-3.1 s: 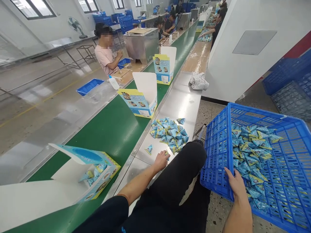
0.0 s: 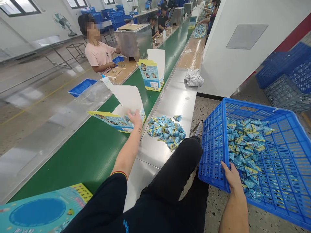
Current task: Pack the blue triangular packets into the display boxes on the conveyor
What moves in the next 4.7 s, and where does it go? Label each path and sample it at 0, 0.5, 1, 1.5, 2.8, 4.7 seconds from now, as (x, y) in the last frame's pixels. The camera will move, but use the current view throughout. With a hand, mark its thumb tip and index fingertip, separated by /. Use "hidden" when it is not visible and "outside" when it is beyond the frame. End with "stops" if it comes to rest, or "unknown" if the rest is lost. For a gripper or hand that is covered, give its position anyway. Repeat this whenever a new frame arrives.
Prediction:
small bunch of blue packets: hidden (155, 134) (147, 152) (153, 149) (152, 149) (150, 145)

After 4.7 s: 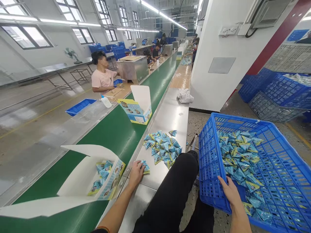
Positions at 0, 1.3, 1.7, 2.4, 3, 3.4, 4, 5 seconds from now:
small bunch of blue packets: (144, 167) (147, 169) (146, 174) (144, 159) (145, 175) (144, 169) (141, 167) (143, 164)
left hand: (142, 164)/(142, 165) (145, 165)/(145, 169) (144, 168)/(144, 172) (145, 154)/(145, 158) (144, 169)/(145, 172) (145, 164)/(143, 169) (140, 164)/(139, 162) (143, 162)/(144, 159)

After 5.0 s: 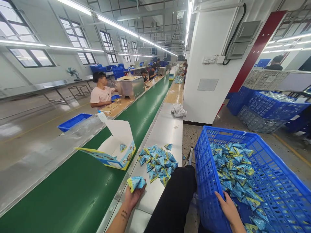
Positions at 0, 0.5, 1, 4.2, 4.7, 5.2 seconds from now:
blue plastic crate: (246, 183) (235, 176) (226, 171) (233, 175) (227, 171) (237, 183)
small bunch of blue packets: (136, 184) (134, 174) (117, 157) hidden hidden hidden
blue triangular packet: hidden hidden hidden (150, 189) (141, 204) (139, 206)
left hand: (137, 181)/(138, 178) (125, 171)/(134, 169) (104, 160)/(114, 151) (152, 191)/(151, 188) (141, 202)/(140, 201) (132, 185)/(132, 180)

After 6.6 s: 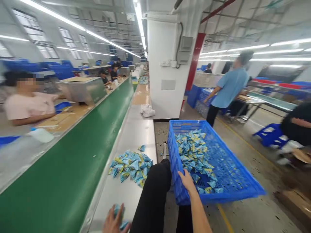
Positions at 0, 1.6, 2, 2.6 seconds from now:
blue plastic crate: (204, 162) (191, 149) (199, 156) (198, 157)
blue triangular packet: (124, 225) hidden hidden (119, 204)
blue triangular packet: (117, 210) hidden hidden (117, 197)

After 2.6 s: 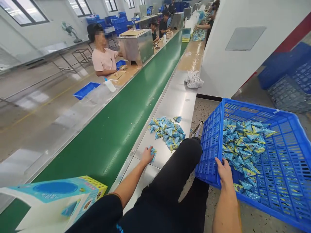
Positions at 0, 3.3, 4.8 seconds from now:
handful of blue packets: hidden (238, 139) (275, 134)
left hand: (153, 154)/(152, 147) (243, 130)/(237, 127) (278, 137)/(271, 136)
right hand: (215, 157)/(218, 158) (252, 144)/(250, 151) unknown

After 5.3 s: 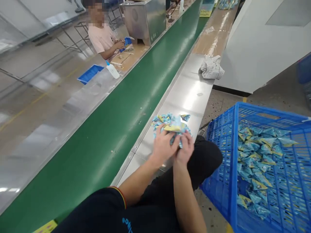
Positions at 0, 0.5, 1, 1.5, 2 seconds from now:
handful of blue packets: (175, 131) (161, 152) (157, 154) (157, 154) hidden
blue triangular packet: hidden (133, 128) (131, 129) (159, 131) hidden
left hand: (177, 135)/(178, 132) (152, 150)/(154, 145) (132, 132)/(130, 127) (162, 136)/(163, 129) (275, 162)/(276, 158)
right hand: (181, 137)/(182, 136) (166, 150)/(168, 147) (158, 158)/(159, 155) (169, 172)/(165, 170) (284, 194)/(283, 196)

